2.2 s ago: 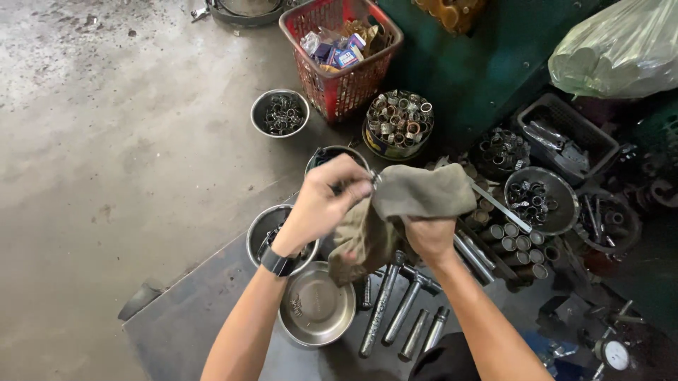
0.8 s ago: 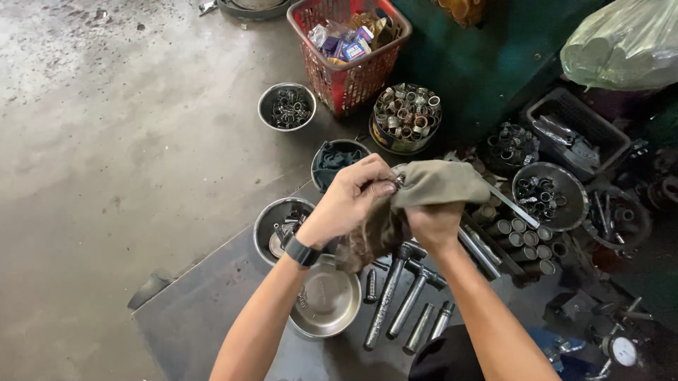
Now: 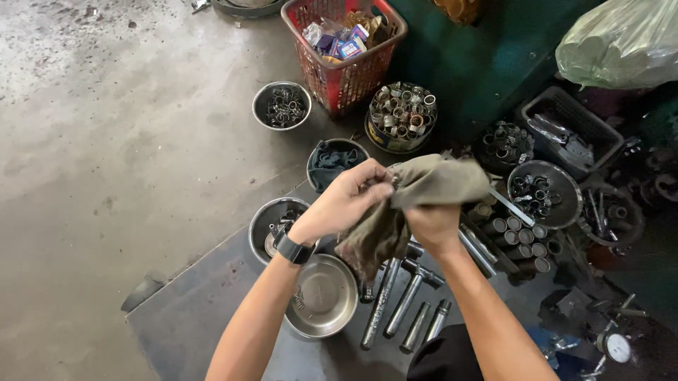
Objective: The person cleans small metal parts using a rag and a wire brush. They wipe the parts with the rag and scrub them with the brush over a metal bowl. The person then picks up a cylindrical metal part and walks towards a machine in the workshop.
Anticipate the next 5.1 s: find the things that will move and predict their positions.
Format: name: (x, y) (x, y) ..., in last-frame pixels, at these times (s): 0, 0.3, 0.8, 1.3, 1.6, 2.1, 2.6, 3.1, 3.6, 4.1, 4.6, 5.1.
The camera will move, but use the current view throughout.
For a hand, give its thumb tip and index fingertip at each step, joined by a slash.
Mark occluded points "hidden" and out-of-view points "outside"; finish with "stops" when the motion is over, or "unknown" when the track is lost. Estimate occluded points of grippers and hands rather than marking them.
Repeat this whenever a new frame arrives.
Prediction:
olive-grey rag: (408, 203) (395, 209) (392, 201) (401, 206) (396, 203) (405, 190) (401, 205) (388, 221) stops
small metal needle bearing cage: (394, 180) (394, 174) (374, 174) (390, 172) (390, 168) (364, 147) (376, 161) (397, 169) stops
left hand: (390, 190)/(389, 184) (385, 182)/(387, 178) (372, 161)/(374, 172) (381, 174)/(384, 164) (386, 177)/(389, 161) (364, 158)/(363, 136) (369, 157)/(377, 156) (387, 178)/(394, 155) (390, 177)/(394, 159) (381, 169)/(390, 173) (385, 180)/(389, 154) (386, 182)/(390, 159)
right hand: (402, 189)/(401, 179) (412, 188)/(411, 176) (391, 202)/(388, 188) (405, 188)/(408, 171) (408, 184)/(407, 162) (450, 157)/(433, 142) (419, 167)/(425, 159) (406, 175)/(413, 152) (406, 176)/(412, 154) (394, 179)/(410, 153) (405, 176)/(410, 155) (403, 174)/(407, 157)

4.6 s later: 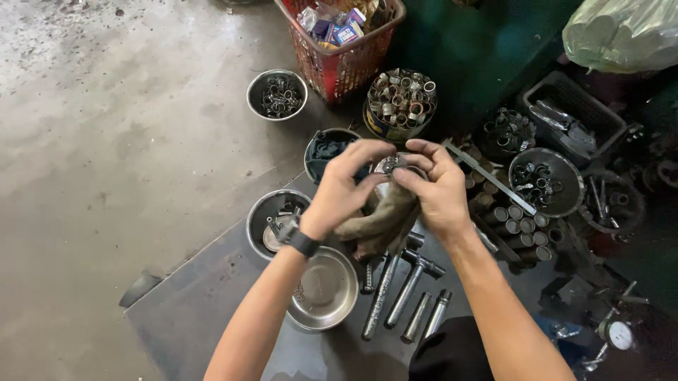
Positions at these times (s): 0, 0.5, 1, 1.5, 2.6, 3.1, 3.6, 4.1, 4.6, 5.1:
olive-grey rag: (385, 215) (384, 211) (376, 214) (391, 209) (387, 207) (388, 208) (389, 207) (397, 201) (406, 198) (387, 212)
small metal needle bearing cage: (390, 164) (391, 161) (386, 160) (364, 144) (368, 147) (391, 164) (388, 152) (400, 156) (401, 163) (357, 140)
left hand: (383, 172)/(387, 145) (384, 174)/(387, 150) (378, 159)/(389, 158) (364, 151)/(369, 138) (363, 157)/(370, 132) (387, 177)/(391, 152) (389, 167)/(388, 138) (397, 172)/(397, 162) (405, 172)/(404, 168) (351, 143)/(359, 137)
right hand: (403, 167)/(408, 145) (401, 165)/(405, 147) (391, 172)/(403, 145) (419, 156)/(413, 147) (412, 176)/(396, 159) (408, 169)/(397, 162) (402, 164)/(391, 163) (416, 158)/(405, 157) (415, 160)/(404, 155) (407, 165)/(394, 170)

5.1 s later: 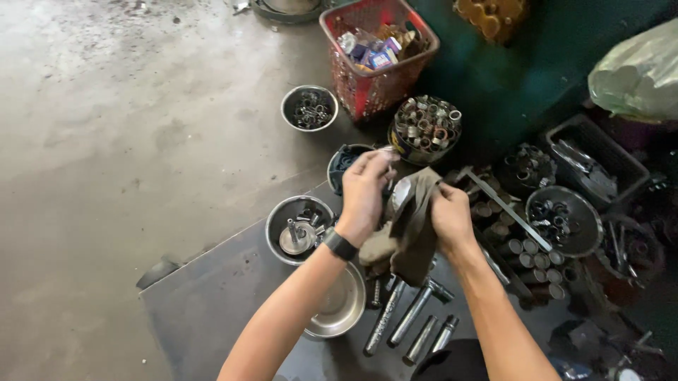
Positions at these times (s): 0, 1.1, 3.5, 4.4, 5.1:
olive-grey rag: (407, 228) (428, 164) hidden hidden hidden
small metal needle bearing cage: (389, 155) (338, 154) (355, 225) (282, 298) (307, 292)
left hand: (383, 157)/(391, 153) (363, 144)/(373, 144) (356, 235)/(356, 235) (287, 302)/(288, 301) (305, 299)/(310, 293)
right hand: (431, 185)/(418, 188) (430, 177)/(437, 161) unknown

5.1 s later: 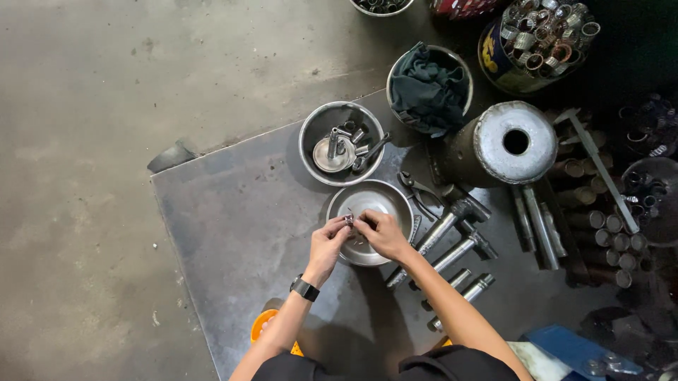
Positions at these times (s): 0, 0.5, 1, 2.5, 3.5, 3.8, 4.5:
left hand: (346, 228)/(351, 221) (345, 230)/(351, 223) (333, 223)/(338, 217) (338, 223)/(342, 217) (342, 226)/(345, 218) (347, 228)/(350, 220) (339, 223)/(342, 218)
right hand: (356, 223)/(360, 225) (354, 224)/(360, 225) (348, 236)/(346, 230) (352, 244)/(354, 234) (359, 216)/(357, 212) (352, 220)/(353, 218) (363, 214)/(368, 210)

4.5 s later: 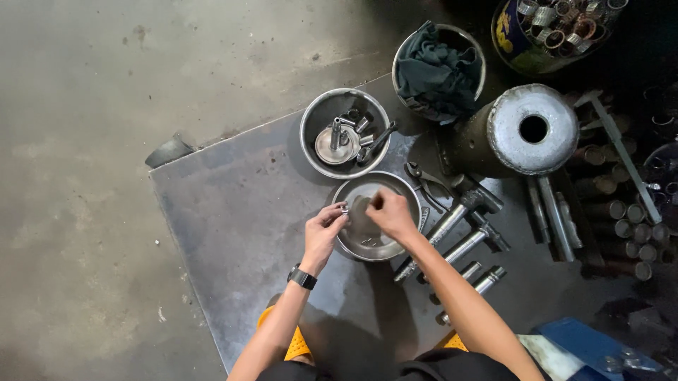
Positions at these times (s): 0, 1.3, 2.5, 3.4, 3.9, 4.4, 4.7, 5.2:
small metal needle bearing cage: (344, 208) (346, 207) (353, 208) (360, 211) (352, 207) stops
dark metal pliers: (422, 181) (422, 181) (422, 181) (422, 181) (423, 178) (385, 218) (375, 214) (374, 212)
left hand: (343, 217)/(346, 212) (345, 212)/(351, 210) (351, 210)/(355, 206) (361, 226)/(365, 216) (350, 214)/(356, 206) (345, 204)/(353, 206) stops
right hand: (367, 207)/(372, 203) (368, 221)/(368, 215) (372, 242)/(377, 232) (369, 213)/(372, 211) (427, 189)/(436, 175) (376, 223)/(387, 230) (379, 224)/(385, 214) (376, 220)/(381, 212)

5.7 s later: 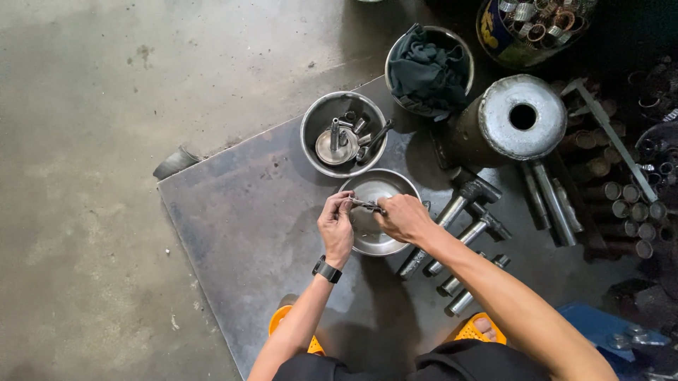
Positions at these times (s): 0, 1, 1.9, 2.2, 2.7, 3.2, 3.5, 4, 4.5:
dark metal pliers: (373, 207) (371, 208) (432, 168) (425, 170) stops
left hand: (348, 199)/(352, 199) (346, 196)/(348, 197) (339, 197)/(344, 203) (336, 204)/(340, 202) (344, 208)/(346, 200) (357, 212)/(362, 205) (354, 209)/(358, 203) (356, 212)/(360, 206) (360, 214)/(364, 207)
right hand: (376, 215)/(384, 209) (373, 215)/(385, 210) (428, 182)/(435, 171) (382, 217)/(386, 210) (372, 227)/(376, 223) (365, 206)/(366, 202) (381, 226)/(383, 220) (377, 206)/(373, 203) (370, 209)/(370, 209)

